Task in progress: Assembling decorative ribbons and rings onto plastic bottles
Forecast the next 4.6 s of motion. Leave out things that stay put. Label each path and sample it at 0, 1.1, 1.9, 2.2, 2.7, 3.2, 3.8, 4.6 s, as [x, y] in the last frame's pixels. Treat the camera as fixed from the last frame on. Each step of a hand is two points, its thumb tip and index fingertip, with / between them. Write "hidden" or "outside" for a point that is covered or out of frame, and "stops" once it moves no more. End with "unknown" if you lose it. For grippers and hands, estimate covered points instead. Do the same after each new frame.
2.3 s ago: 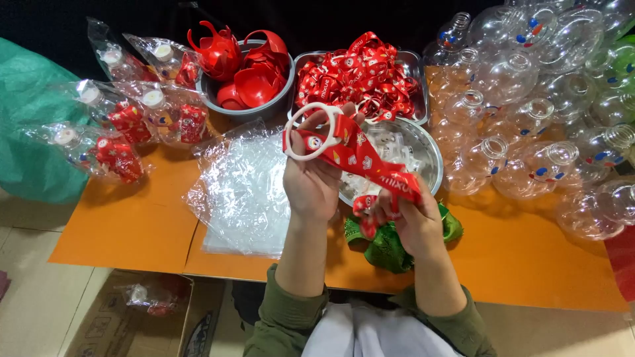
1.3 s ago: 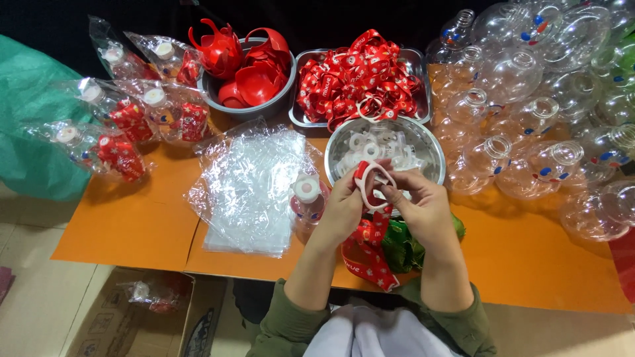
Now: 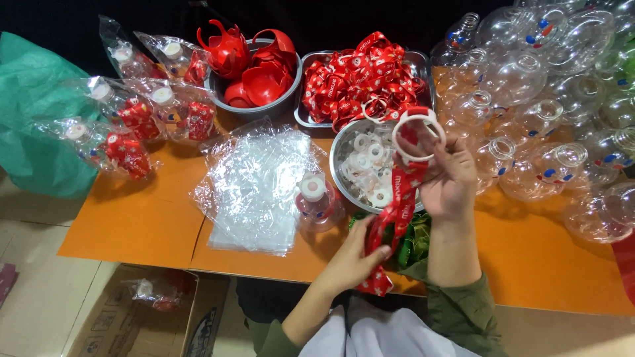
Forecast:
red printed lanyard with white ring: [401, 193] [378, 222] [386, 222] [383, 223] [381, 226] [382, 221] stops
left hand: [387, 252]/[375, 218] [372, 177]/[391, 195] [384, 194]/[382, 190] [384, 199]/[377, 201] [389, 204]/[383, 196] [382, 210]/[374, 202] [372, 212]/[384, 217] [387, 226]/[392, 221]
right hand: [439, 143]/[440, 144] [396, 174]/[390, 167] [409, 178]/[405, 175] [404, 178]/[401, 177] [401, 177]/[396, 176] [408, 169]/[402, 169] [401, 175]/[394, 168] [401, 166]/[395, 166]

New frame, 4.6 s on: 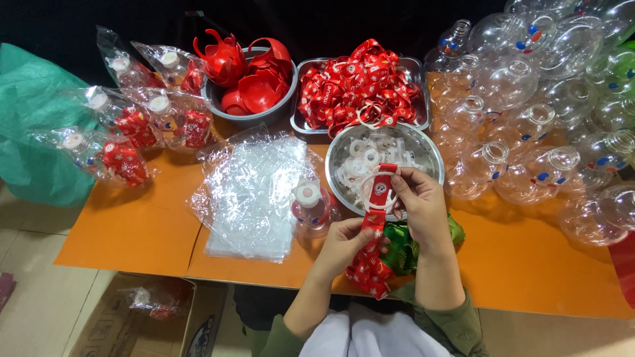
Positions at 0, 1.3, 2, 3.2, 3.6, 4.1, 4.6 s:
red printed lanyard with white ring: [374, 226] [376, 231] [376, 196] [373, 219] [378, 224] [378, 216] [370, 226]
left hand: [380, 233]/[386, 228] [374, 215]/[379, 227] [359, 254]/[366, 242] [358, 250]/[348, 250] [363, 227]/[361, 216] [378, 231]/[374, 228] [370, 212]/[367, 206]
right hand: [394, 173]/[388, 173] [397, 185]/[395, 181] [402, 118]/[400, 119] [392, 182]/[387, 173] [388, 191]/[384, 184] [385, 176]/[387, 170] [377, 180]/[382, 171]

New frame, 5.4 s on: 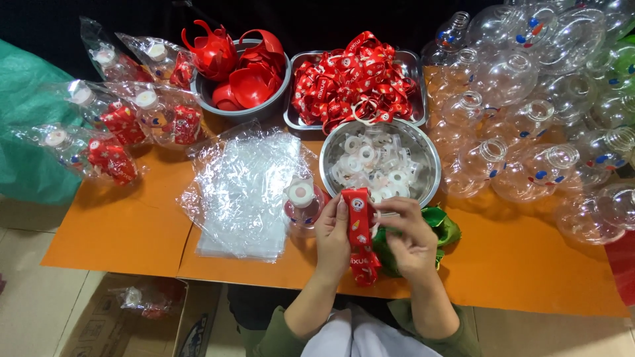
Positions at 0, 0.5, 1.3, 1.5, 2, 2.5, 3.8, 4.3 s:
red printed lanyard with white ring: [360, 230] [369, 237] [365, 219] [369, 201] [371, 188] [376, 188] [384, 190] [374, 201]
left hand: [342, 203]/[349, 190] [359, 211]/[366, 189] [368, 218]/[375, 204] [362, 219]/[365, 231] [357, 237]/[363, 229] [335, 248]/[340, 243] [358, 249]/[368, 250] [346, 255]/[352, 249]
right hand: [387, 228]/[373, 221] [366, 213]/[369, 193] [363, 197]/[368, 194] [373, 165]/[380, 167] [380, 145]/[386, 150] [399, 146]/[397, 142] [407, 161]/[400, 153] [392, 184]/[385, 175]

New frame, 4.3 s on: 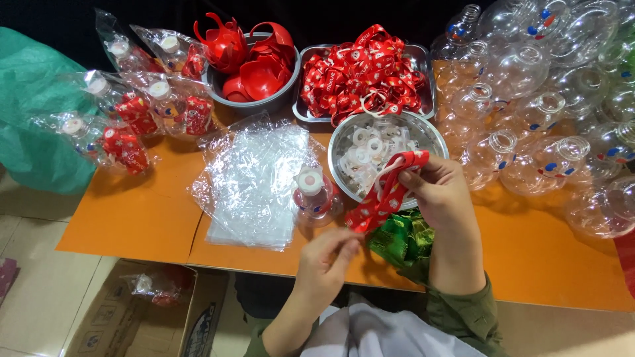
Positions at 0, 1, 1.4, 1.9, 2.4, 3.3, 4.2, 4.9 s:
red printed lanyard with white ring: [385, 191] [376, 199] [379, 195] [376, 198] [376, 219] [383, 216] [364, 196] [357, 195]
left hand: [357, 244]/[362, 238] [367, 214]/[367, 209] [378, 212]/[371, 197] [366, 201]/[365, 189] [364, 196]/[375, 201] [378, 201]/[367, 172] [356, 193]/[362, 184] [348, 185]/[355, 173]
right hand: [404, 174]/[396, 166] [374, 179]/[371, 170] [380, 174]/[377, 165] [373, 185]/[380, 167] [376, 223]/[379, 205] [381, 212]/[379, 204] [384, 215]/[388, 218] [385, 222]/[387, 212]

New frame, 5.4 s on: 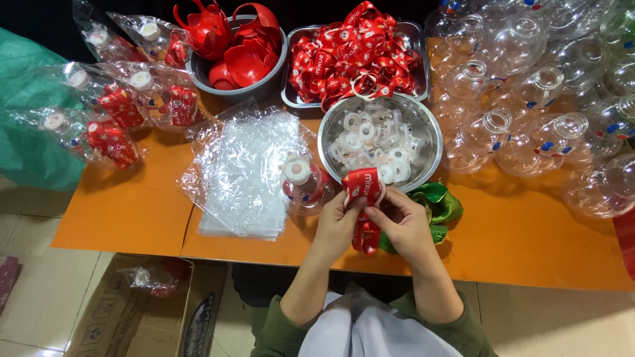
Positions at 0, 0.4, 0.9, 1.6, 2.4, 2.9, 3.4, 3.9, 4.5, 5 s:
red printed lanyard with white ring: [364, 204] [356, 208] [376, 216] [351, 218] [344, 212] [338, 218] stops
clear plastic bag: hidden hidden hidden hidden hidden hidden hidden [228, 192] [304, 202] [315, 215]
shiny green cloth: [427, 215] [427, 215] [437, 206] [416, 211] stops
left hand: [363, 194]/[369, 198] [340, 214]/[342, 206] [366, 209]/[380, 212] [346, 234]/[336, 211] [349, 237]/[345, 213] [256, 197]/[247, 191] [253, 209]/[243, 196] [208, 215]/[182, 197] [222, 200]/[202, 186] [258, 214]/[245, 197]
right hand: [365, 207]/[366, 194] [357, 211]/[363, 192] [380, 218]/[382, 203] [359, 214]/[360, 207] [356, 212]/[356, 211] [274, 230]/[271, 223] [248, 212]/[243, 194] [245, 197]/[236, 185] [340, 209]/[328, 197] [402, 214]/[397, 190]

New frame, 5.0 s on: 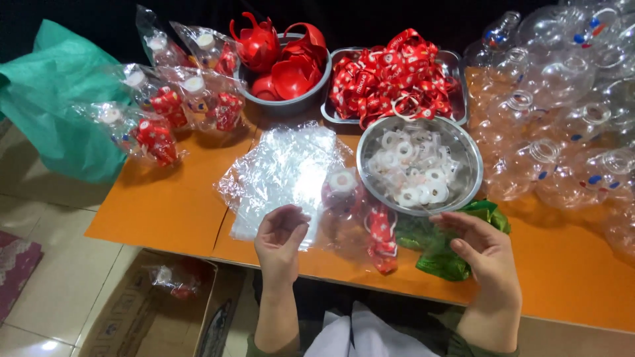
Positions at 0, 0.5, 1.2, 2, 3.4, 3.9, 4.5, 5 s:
clear plastic bag: [362, 233] [377, 233] [464, 242] [405, 240] [396, 240] stops
left hand: [306, 226]/[295, 209] [333, 282]/[334, 280] [423, 305]/[435, 295] [361, 226]/[357, 216] [369, 235]/[368, 222] [370, 233]/[364, 214] [359, 233]/[354, 219] [362, 236]/[356, 223]
right hand: [451, 240]/[445, 216] [444, 259]/[459, 229] [490, 263]/[480, 255] [459, 245]/[463, 235] [387, 221]/[394, 207] [423, 204]/[419, 198] [431, 203]/[433, 200] [422, 214]/[425, 208]

